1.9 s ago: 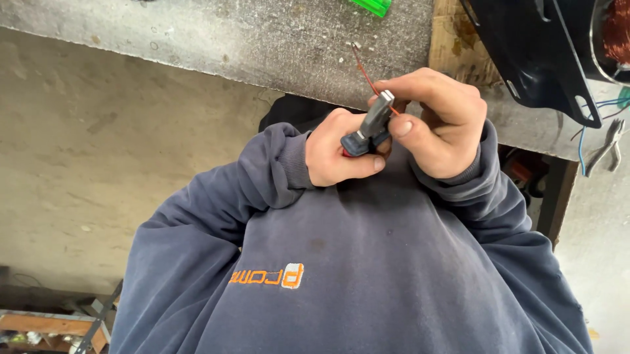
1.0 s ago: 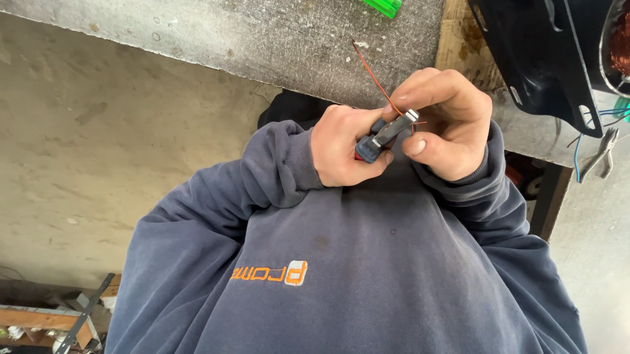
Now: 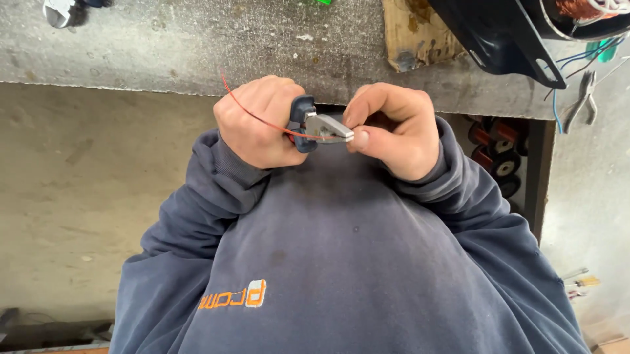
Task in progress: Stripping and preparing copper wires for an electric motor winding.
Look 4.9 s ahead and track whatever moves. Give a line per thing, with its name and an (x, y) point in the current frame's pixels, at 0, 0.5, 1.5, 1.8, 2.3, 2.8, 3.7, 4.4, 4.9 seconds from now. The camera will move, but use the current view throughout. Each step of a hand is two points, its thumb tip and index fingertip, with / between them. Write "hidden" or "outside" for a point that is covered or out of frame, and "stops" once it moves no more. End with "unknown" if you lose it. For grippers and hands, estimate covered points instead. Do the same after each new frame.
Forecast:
short piece of copper wire: (271, 125) (290, 85) (285, 77) (287, 76) (286, 82) (289, 83) (298, 87) (294, 85) (293, 84)
left hand: (312, 116)/(300, 101) (318, 130)/(317, 111) (319, 122)/(317, 106) (316, 126)/(315, 104) (316, 127)/(313, 110) (316, 129)/(313, 113) (317, 132)/(314, 112) (311, 136)/(308, 120) (312, 136)/(306, 122)
right hand: (355, 133)/(354, 125) (349, 107)/(356, 93) (367, 83)/(347, 92) (351, 103)/(346, 105) (358, 112)/(354, 102) (347, 115)/(357, 111) (363, 111)/(350, 122) (353, 121)/(351, 103) (346, 119)/(346, 102)

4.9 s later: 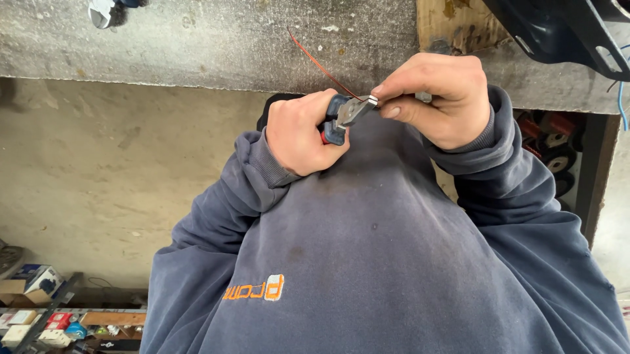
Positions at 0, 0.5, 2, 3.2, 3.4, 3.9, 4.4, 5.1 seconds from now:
combination pliers with red and navy handles: (337, 119) (336, 119) (346, 119) (365, 118) (367, 114) (324, 155) (321, 161) (328, 167)
short piece of copper wire: (327, 75) (324, 75) (340, 75) (379, 61) (384, 53) (291, 109) (296, 110) (321, 118)
small metal needle-nose pliers: hidden hidden outside hidden hidden (381, 173) (364, 173) (360, 174)
left hand: (345, 128)/(339, 114) (342, 128)/(338, 113) (352, 135)/(349, 117) (376, 147)/(373, 138) (373, 146)/(369, 136) (343, 160)/(344, 143) (336, 175)/(347, 157) (338, 181)/(336, 167)
right hand: (381, 110)/(381, 93) (379, 103)/(379, 92) outside (627, 123)/(616, 113) (553, 148)/(540, 143) (377, 197)/(353, 190) (369, 190)/(346, 185) (368, 190)/(354, 181)

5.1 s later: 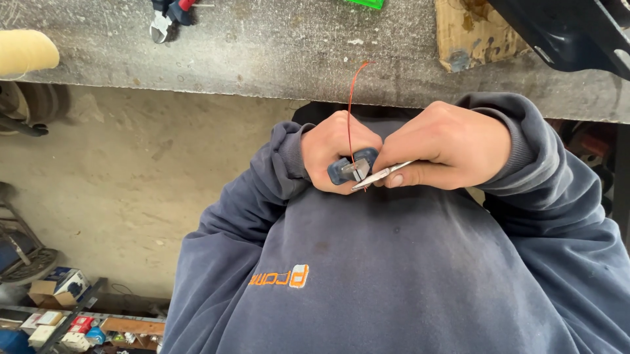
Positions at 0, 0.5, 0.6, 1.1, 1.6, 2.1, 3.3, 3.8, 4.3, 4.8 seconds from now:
combination pliers with red and navy handles: (352, 167) (350, 165) (350, 165) (351, 162) (345, 140) (353, 115) (355, 117) (354, 128) (321, 142) (325, 129)
short piece of copper wire: (349, 120) (345, 118) (346, 118) (359, 108) (402, 93) (294, 75) (306, 98) (331, 83) (365, 100) (326, 72)
small metal needle-nose pliers: (384, 173) (382, 173) (382, 173) (387, 170) (426, 148) (395, 176) (379, 156) (398, 145) (399, 143) (395, 156)
left hand: (361, 181)/(360, 168) (360, 176)/(363, 166) (360, 177)/(362, 166) (359, 177)/(360, 167) (331, 147)/(319, 134) (378, 116)/(378, 101) (383, 109)/(379, 99) (372, 139)/(376, 124) (305, 163)/(304, 151) (334, 146)/(334, 129)
right hand: (392, 187)/(378, 179) (389, 186)/(375, 177) (388, 186)/(375, 178) (402, 181)/(395, 164) (480, 145)/(493, 146) (408, 184)/(377, 204) (391, 161)/(358, 182) (401, 165)/(382, 176) (435, 147)/(422, 135) (399, 168)/(378, 174)

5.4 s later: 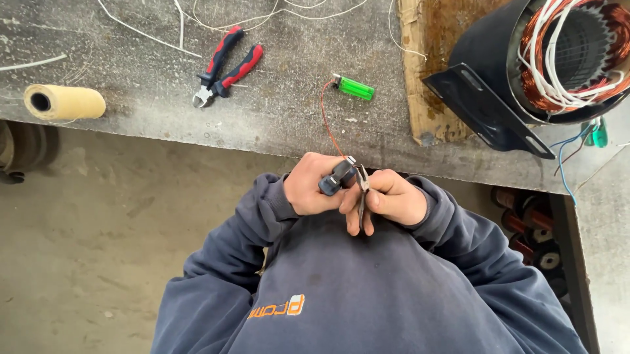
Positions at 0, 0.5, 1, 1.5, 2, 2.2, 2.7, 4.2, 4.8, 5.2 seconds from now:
combination pliers with red and navy handles: (336, 178) (332, 188) (318, 189) (313, 173) (331, 173) (329, 169) (329, 180) (339, 183) (339, 185) (336, 188)
short piece of copper wire: (329, 130) (337, 136) (338, 143) (282, 149) (296, 182) (282, 170) (312, 114) (309, 139) stops
small metal needle-nose pliers: (363, 195) (371, 182) (374, 182) (373, 196) (367, 198) (360, 206) (380, 186) (366, 188) (368, 185) (370, 180)
left hand: (346, 197)/(351, 182) (344, 211)/(346, 201) (316, 210)/(317, 197) (327, 182)/(319, 176) (349, 168)/(342, 160) (351, 167)/(343, 160) (339, 189)/(344, 199) (355, 209)/(365, 183) (354, 212)/(356, 199) (348, 215)/(352, 199)
right hand: (372, 194)/(347, 210) (367, 193)/(357, 196) (403, 185)/(406, 172) (371, 209)/(359, 215) (377, 200)/(358, 225) (366, 209)/(352, 230) (379, 195)/(371, 203) (374, 194)/(362, 213) (370, 194)/(360, 207) (370, 193)/(363, 204)

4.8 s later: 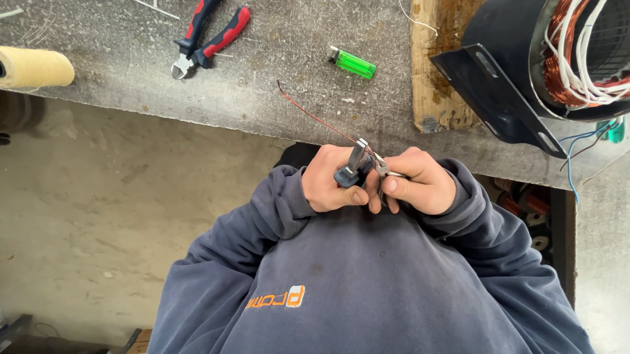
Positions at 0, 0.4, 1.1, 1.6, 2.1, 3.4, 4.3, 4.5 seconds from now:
combination pliers with red and navy handles: (351, 171) (348, 174) (327, 177) (328, 163) (316, 159) (236, 165) (294, 159) (295, 160)
short piece of copper wire: (323, 122) (319, 121) (342, 130) (331, 121) (311, 118) (200, 133) (276, 115) (276, 114)
small metal needle-nose pliers: (386, 174) (387, 169) (402, 173) (405, 165) (414, 90) (415, 84) stops
diagonal cutters with red and navy handles: (202, 45) (202, 45) (202, 45) (202, 45) (202, 45) hidden (322, 111) (319, 112)
left hand: (368, 202)/(368, 187) (361, 205)/(364, 185) (341, 207)/(314, 187) (344, 190)/(317, 177) (334, 182)/(311, 172) (250, 167)/(255, 172) (308, 178)/(305, 179) (310, 179)/(306, 179)
right hand: (385, 182)/(372, 195) (385, 181)/(374, 191) (433, 180)/(418, 166) (438, 162)/(427, 142) (410, 104)/(418, 90) unknown

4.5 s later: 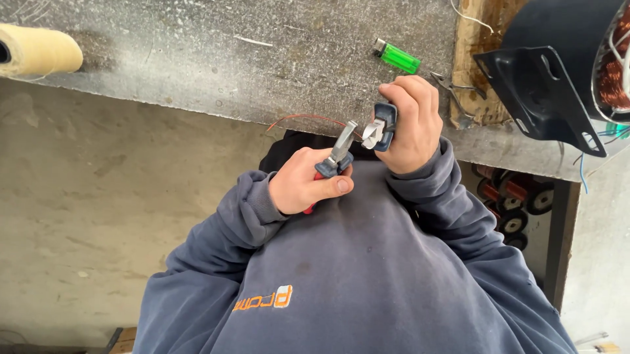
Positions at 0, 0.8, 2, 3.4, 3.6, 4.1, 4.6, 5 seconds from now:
combination pliers with red and navy handles: (333, 164) (327, 165) (398, 162) (336, 163) (332, 150) (231, 62) (172, 39) (172, 39)
short piece of copper wire: (315, 116) (312, 115) (345, 108) (325, 115) (356, 91) (382, 84) (366, 96) (403, 99)
diagonal cutters with red and navy handles: (384, 126) (383, 126) (406, 110) (302, 49) (302, 49) (302, 49) (315, 65) (222, 57)
left hand: (351, 186)/(341, 183) (350, 184)/(340, 183) (373, 176)/(362, 172) (349, 169)/(350, 156) (342, 159)/(343, 133) (249, 70)/(226, 45) (316, 99)/(320, 48) (300, 83)/(286, 53)
right hand: (370, 115)/(387, 85) (373, 113)/(385, 97) (395, 117)/(414, 94) (349, 126)/(338, 116) (364, 107)/(357, 97) (386, 117)/(385, 96) (374, 124)/(370, 110) (396, 125)/(395, 117)

